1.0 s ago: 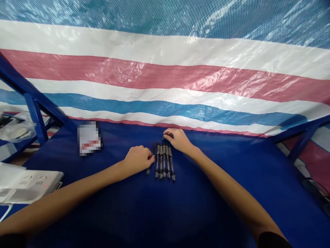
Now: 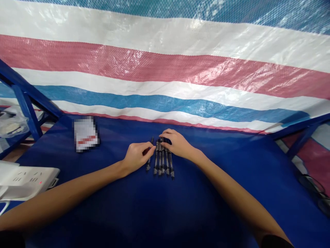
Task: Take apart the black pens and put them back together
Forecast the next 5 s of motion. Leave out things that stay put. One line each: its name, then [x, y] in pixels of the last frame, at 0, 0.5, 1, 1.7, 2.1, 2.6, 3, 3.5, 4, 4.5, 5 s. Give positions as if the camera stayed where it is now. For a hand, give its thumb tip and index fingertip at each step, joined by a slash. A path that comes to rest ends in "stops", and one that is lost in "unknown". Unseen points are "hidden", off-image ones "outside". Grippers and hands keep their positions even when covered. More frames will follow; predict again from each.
black pen: [156, 158] [156, 158] [156, 158] [157, 157] [158, 156] [160, 141] [157, 145] [155, 152] stops
gray pen grip sleeve: [157, 146] [157, 146] [157, 146] [158, 145] [158, 145] [170, 137] hidden hidden hidden hidden hidden
left hand: [155, 147]/[153, 153] [155, 146]/[153, 153] [155, 146]/[153, 153] [157, 182]/[152, 180] [157, 180]/[156, 180] [156, 147]/[156, 143] [154, 145]/[154, 142] [149, 152]/[154, 150] [146, 150]/[150, 149] [151, 150]/[150, 153] [150, 151]/[149, 151]
right hand: [163, 142]/[159, 137] [164, 130]/[160, 134] [167, 129]/[163, 130] [154, 149]/[159, 141] [156, 146]/[159, 140] [167, 137]/[174, 135] [161, 148]/[160, 150] [157, 155]/[169, 161] [158, 152]/[165, 163] [154, 158]/[159, 159] [158, 155]/[171, 164]

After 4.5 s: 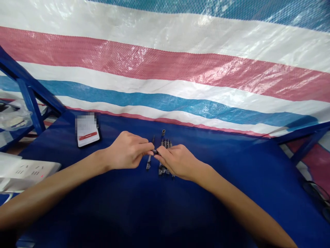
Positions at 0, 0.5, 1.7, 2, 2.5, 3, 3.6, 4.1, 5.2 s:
black pen: [154, 152] [153, 152] [155, 149] [155, 149] [157, 150] [157, 149] [149, 136] [145, 145] [147, 157]
gray pen grip sleeve: hidden hidden hidden hidden [172, 152] [174, 151] [182, 144] [176, 138] [168, 132]
left hand: [151, 148]/[150, 151] [150, 149]/[149, 149] [152, 148]/[148, 150] [150, 147]/[148, 146] [153, 147]/[151, 145] [150, 146]/[152, 144] [148, 138]/[142, 138] [145, 144]/[138, 150] [154, 146]/[145, 155]
right hand: [154, 156]/[159, 158] [159, 153]/[172, 163] [160, 152]/[167, 162] [164, 150]/[174, 159] [171, 151]/[177, 161] [175, 151]/[180, 158] [179, 149]/[174, 145] [177, 138]/[173, 133] [170, 134]/[166, 130]

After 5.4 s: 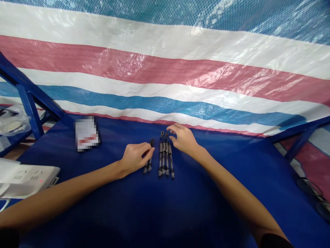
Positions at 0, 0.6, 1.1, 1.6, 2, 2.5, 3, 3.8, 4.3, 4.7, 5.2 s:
black pen: [160, 159] [160, 159] [163, 165] [160, 153] [157, 150] [155, 153] [155, 152] [152, 151] [153, 152] [154, 159] [155, 152]
gray pen grip sleeve: [161, 147] [161, 147] [163, 148] [168, 144] hidden hidden hidden hidden hidden hidden hidden
left hand: [153, 148]/[148, 154] [158, 165]/[154, 165] [151, 150]/[157, 150] [156, 154]/[158, 147] [152, 149]/[157, 145] [156, 153]/[148, 153] [153, 150]/[147, 155] [151, 148]/[142, 154] [152, 150]/[142, 156] [149, 154]/[144, 156] [154, 151]/[144, 158]
right hand: [171, 136]/[167, 131] [158, 150]/[161, 141] [159, 154]/[162, 145] [166, 138]/[173, 135] [163, 152]/[164, 155] [157, 154]/[164, 163] [158, 155]/[162, 156] [157, 154]/[161, 158] [162, 155]/[158, 155] [151, 168]/[154, 176] [163, 153]/[160, 153]

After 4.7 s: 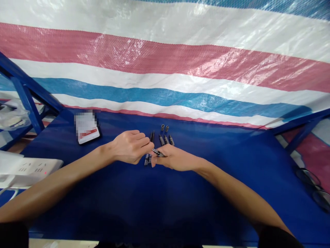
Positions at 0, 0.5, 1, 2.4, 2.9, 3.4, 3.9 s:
black pen: [154, 151] [155, 144] [155, 149] [157, 140] [155, 142] [146, 128] [144, 145]
gray pen grip sleeve: hidden hidden hidden hidden hidden [180, 134] [179, 122]
left hand: [150, 146]/[145, 148] [154, 143]/[145, 150] [153, 148]/[146, 148] [155, 139]/[146, 145] [149, 137]/[141, 140] [145, 132]/[142, 132] [146, 142]/[139, 149]
right hand: [152, 160]/[155, 167] [164, 145]/[160, 146] [155, 161]/[160, 167] [157, 145]/[161, 146] [163, 145]/[171, 153] [174, 137]/[164, 132] [174, 125]/[176, 124]

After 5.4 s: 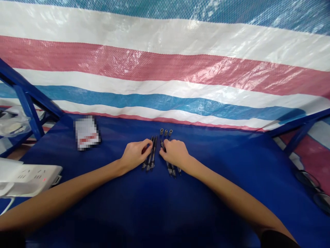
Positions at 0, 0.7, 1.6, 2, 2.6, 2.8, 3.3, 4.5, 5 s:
black pen: [167, 160] [157, 145] [156, 151] [156, 150] [157, 153] [157, 154] [156, 149] stops
left hand: [152, 145]/[152, 146] [154, 150]/[155, 146] [150, 148]/[151, 148] [153, 149]/[150, 154] [155, 156]/[146, 155] [155, 157]/[147, 153] [156, 149]/[146, 157] [153, 150]/[145, 154] [152, 152]/[145, 149]
right hand: [163, 146]/[166, 147] [164, 145]/[165, 147] [156, 155]/[160, 157] [158, 153]/[161, 156] [157, 157]/[164, 160] [158, 160]/[167, 165] [163, 151]/[162, 154] [159, 153]/[160, 152] [162, 153]/[170, 159]

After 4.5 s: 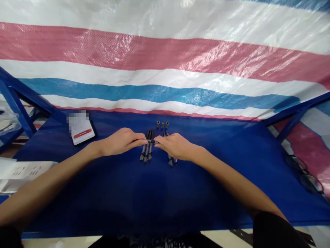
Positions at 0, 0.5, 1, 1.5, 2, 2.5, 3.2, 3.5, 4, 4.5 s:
black pen: [150, 141] [149, 140] [150, 137] [149, 138] [141, 125] [137, 137] [146, 150] stops
black pen: [170, 160] [170, 160] [170, 160] [170, 160] [170, 160] [170, 160] [170, 160] [170, 160] [168, 153] [165, 151]
left hand: [148, 141]/[141, 146] [147, 144]/[140, 141] [149, 139]/[139, 144] [148, 141]/[142, 137] [140, 127]/[135, 132] [139, 137]/[132, 143] [148, 142]/[142, 150] [146, 140]/[137, 151] [145, 135]/[142, 143] [140, 129]/[145, 131]
right hand: [154, 144]/[156, 144] [158, 143]/[165, 149] [156, 141]/[157, 140] [159, 138]/[162, 146] [169, 128]/[169, 134] [172, 128]/[169, 127] [171, 124]/[169, 123] [172, 126]/[175, 128] [163, 139]/[166, 137] [162, 140]/[166, 139]

